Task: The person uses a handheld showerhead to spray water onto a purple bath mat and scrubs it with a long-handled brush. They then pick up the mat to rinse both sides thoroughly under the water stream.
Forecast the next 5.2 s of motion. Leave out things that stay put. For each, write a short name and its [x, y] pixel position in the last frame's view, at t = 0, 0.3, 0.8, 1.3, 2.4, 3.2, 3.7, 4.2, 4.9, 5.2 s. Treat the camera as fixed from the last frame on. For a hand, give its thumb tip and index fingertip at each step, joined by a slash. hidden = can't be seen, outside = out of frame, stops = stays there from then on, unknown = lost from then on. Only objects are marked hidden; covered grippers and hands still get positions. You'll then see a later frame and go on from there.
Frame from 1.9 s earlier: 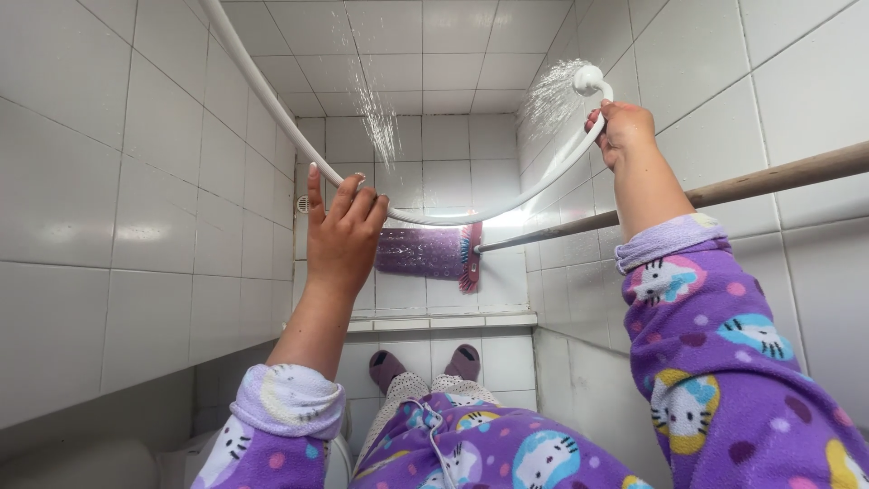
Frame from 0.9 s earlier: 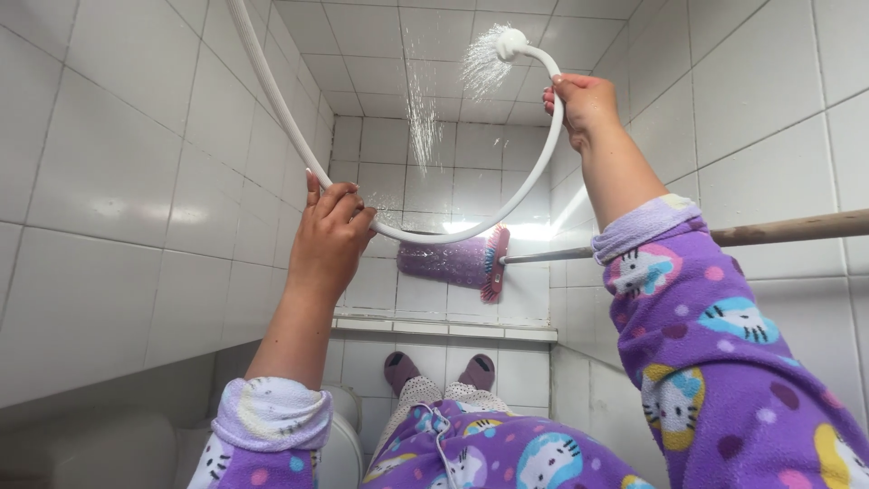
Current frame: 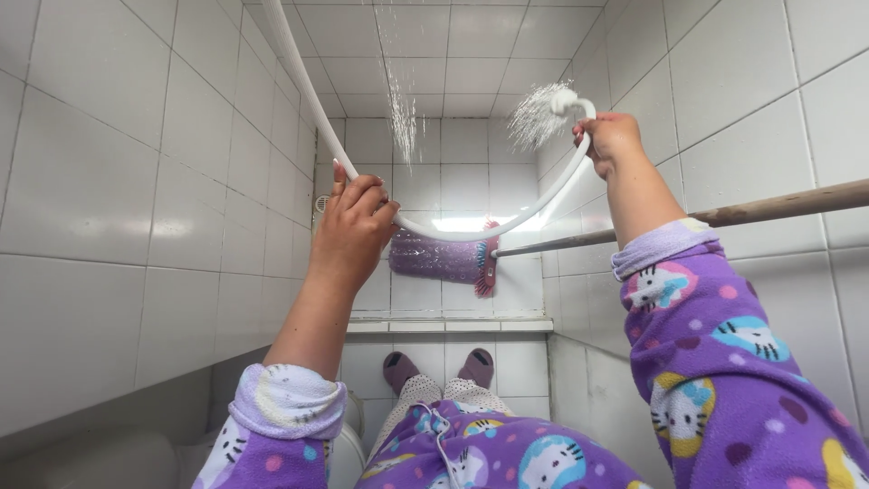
white handheld showerhead with hose: [563, 101] [530, 135] [493, 129] [498, 81] outside outside [564, 49] [547, 150] [461, 168] [394, 139]
left hand: [394, 226]/[394, 211] [382, 226]/[379, 214] [359, 236]/[356, 225] [373, 229]/[368, 220] [327, 198]/[342, 191] [361, 196]/[377, 180] [385, 208]/[399, 201] [427, 243]/[428, 242] [405, 296]/[393, 288] [357, 303]/[345, 295]
right hand: [584, 120]/[579, 120] [558, 142]/[552, 144] [537, 145]/[532, 148] [548, 102]/[540, 99] outside [594, 16]/outside [593, 98]/[591, 83] [575, 162]/[572, 157] [502, 203]/[495, 195] [444, 178]/[434, 166]

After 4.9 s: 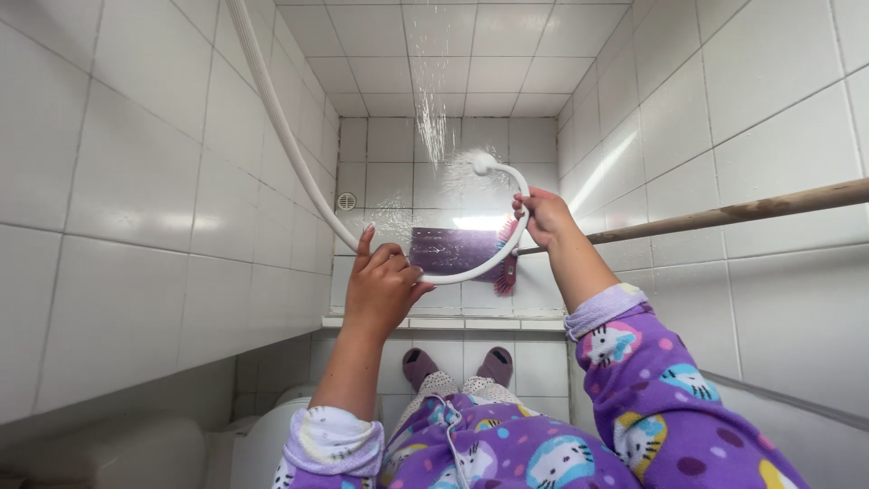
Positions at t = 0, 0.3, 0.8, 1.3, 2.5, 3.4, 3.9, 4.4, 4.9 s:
white handheld showerhead with hose: [483, 163] [419, 134] [352, 92] [476, 191] [632, 104] [583, 204] [500, 254] [488, 251] [481, 218]
left hand: [429, 287]/[418, 279] [383, 293]/[372, 285] [333, 287]/[321, 280] [384, 273]/[379, 260] [473, 262]/[483, 237] [495, 280]/[497, 252] [431, 287]/[415, 276] [414, 290]/[413, 282] [461, 278]/[459, 269]
right hand: [523, 198]/[516, 190] [466, 173]/[457, 161] [414, 148]/[407, 140] [502, 190]/[496, 191] [643, 155]/[642, 136] [602, 209]/[596, 211] [506, 247]/[500, 249] [484, 252]/[478, 257] [465, 258]/[466, 265]

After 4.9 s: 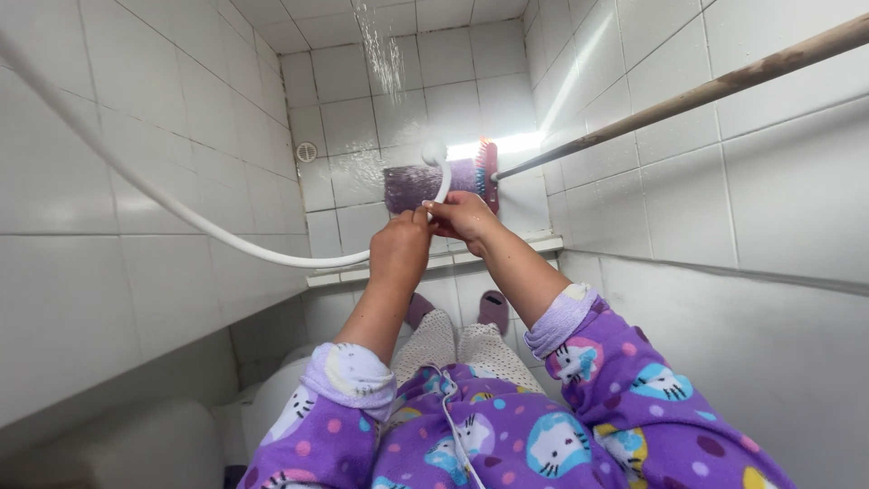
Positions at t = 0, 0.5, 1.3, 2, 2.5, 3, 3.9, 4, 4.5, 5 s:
white handheld showerhead with hose: [436, 153] [477, 151] [413, 151] [428, 187] [423, 194] [423, 196] [404, 189] stops
purple oval bath mat: [426, 185] [426, 185] [426, 185] [444, 208] [445, 214] [436, 202] [453, 197] [451, 197] [435, 203] [446, 217]
left hand: [425, 225]/[421, 216] [456, 239]/[448, 228] [396, 199]/[392, 193] [402, 216]/[402, 212] [396, 221]/[395, 215] [393, 219]/[392, 216] [378, 215]/[376, 214] stops
right hand: [427, 201]/[430, 209] [469, 186]/[465, 196] [484, 184]/[479, 187] [475, 210]/[481, 204] [482, 220]/[486, 222] [450, 186]/[447, 173] [461, 231]/[449, 230] [463, 227]/[450, 224] [438, 241]/[424, 242] [473, 244]/[465, 230]

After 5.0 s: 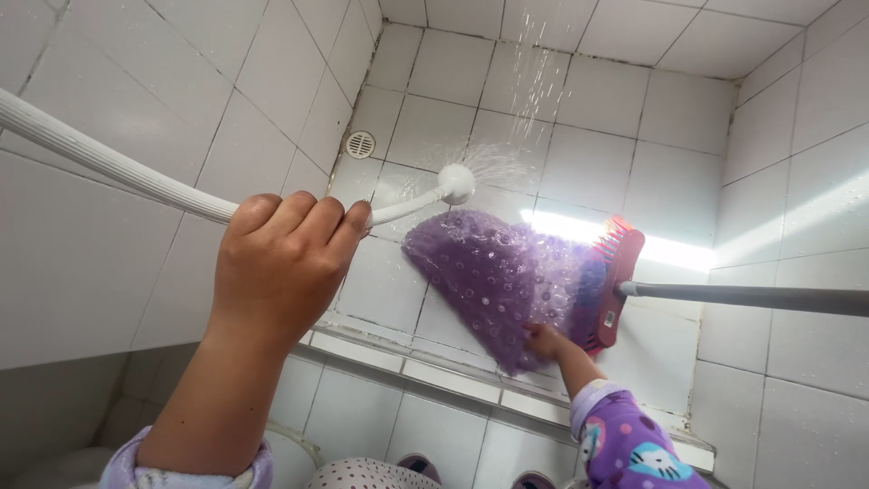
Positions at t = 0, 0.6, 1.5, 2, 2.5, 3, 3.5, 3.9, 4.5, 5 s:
white handheld showerhead with hose: [456, 185] [459, 199] [432, 237] [425, 227] [385, 221] [383, 225] [377, 237] [383, 230] [525, 182] [512, 150]
purple oval bath mat: [502, 285] [498, 280] [435, 302] [435, 302] [440, 297] [435, 295] [439, 292] [454, 279] [415, 197] [429, 173]
left hand: [348, 214]/[353, 209] [355, 219]/[356, 219] [352, 228]/[359, 225] [342, 271]/[345, 252] [347, 339]/[325, 326] [346, 325]/[340, 321] [361, 325]/[355, 296] [392, 267]/[395, 250] [394, 183]/[399, 158] [413, 131]/[417, 91]
right hand: [525, 346]/[522, 318] [496, 291]/[505, 267] [437, 261]/[442, 203] [403, 197]/[418, 203] [374, 185]/[380, 190] [369, 192]/[377, 196] [362, 192]/[375, 199] [382, 133]/[393, 160] [528, 100]/[526, 116] outside/[558, 39]

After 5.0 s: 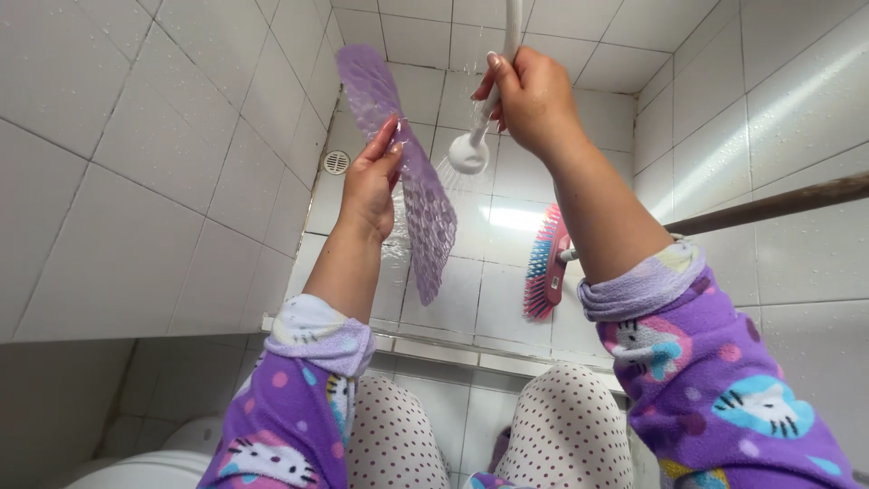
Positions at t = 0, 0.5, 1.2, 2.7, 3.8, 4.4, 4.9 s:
white handheld showerhead with hose: [468, 153] [480, 145] [489, 121] [480, 174] [439, 145] [526, 126] [536, 99]
purple oval bath mat: [411, 177] [452, 203] [479, 226] [396, 185] [396, 213] [362, 162] [362, 147]
left hand: [398, 147]/[399, 119] [451, 150]/[461, 128] [499, 190]/[489, 156] [377, 166]/[378, 141] [368, 186]/[381, 171] [314, 113]/[326, 84] [312, 105]/[328, 73]
right hand: [492, 56]/[489, 83] [512, 29]/[508, 62] [511, 19]/[510, 50] [508, 100]/[502, 122] [482, 71]/[469, 94] [543, 94]/[541, 104] [565, 70]/[555, 85]

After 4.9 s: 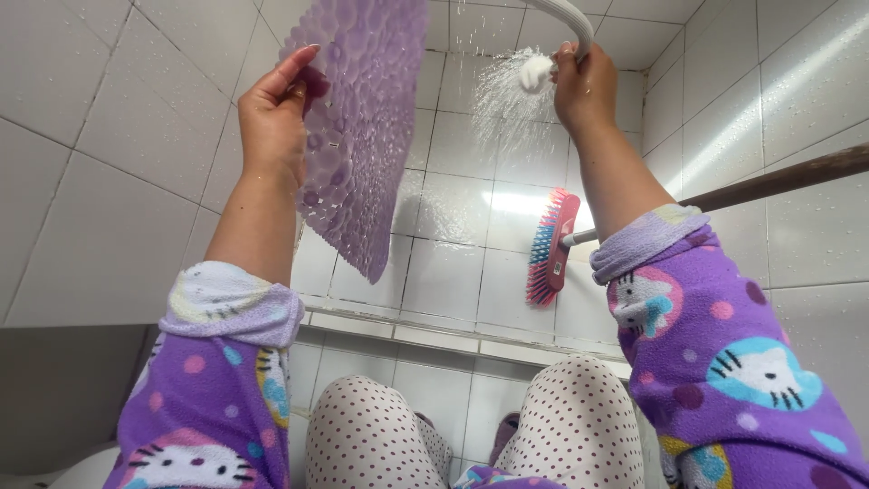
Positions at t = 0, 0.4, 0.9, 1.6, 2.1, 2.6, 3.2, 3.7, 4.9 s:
white handheld showerhead with hose: [536, 73] [508, 81] [449, 85] [496, 112] [524, 120] [527, 145] [494, 53] [464, 23] outside
purple oval bath mat: [360, 129] [396, 142] [419, 157] [418, 169] [428, 164] [449, 185] stops
left hand: [303, 84]/[317, 50] [333, 91]/[348, 61] [379, 116]/[403, 94] [384, 114]/[413, 95] [389, 67]/[407, 40] [401, 214]/[393, 179] [399, 199]/[393, 166] outside outside
right hand: [567, 41]/[557, 58] [561, 28]/[547, 49] [546, 0]/[523, 28] [557, 30]/[542, 60] [577, 38]/[564, 71] [579, 88]/[567, 110] [523, 39]/[510, 45] [451, 40]/[451, 37] [680, 49]/[631, 90]

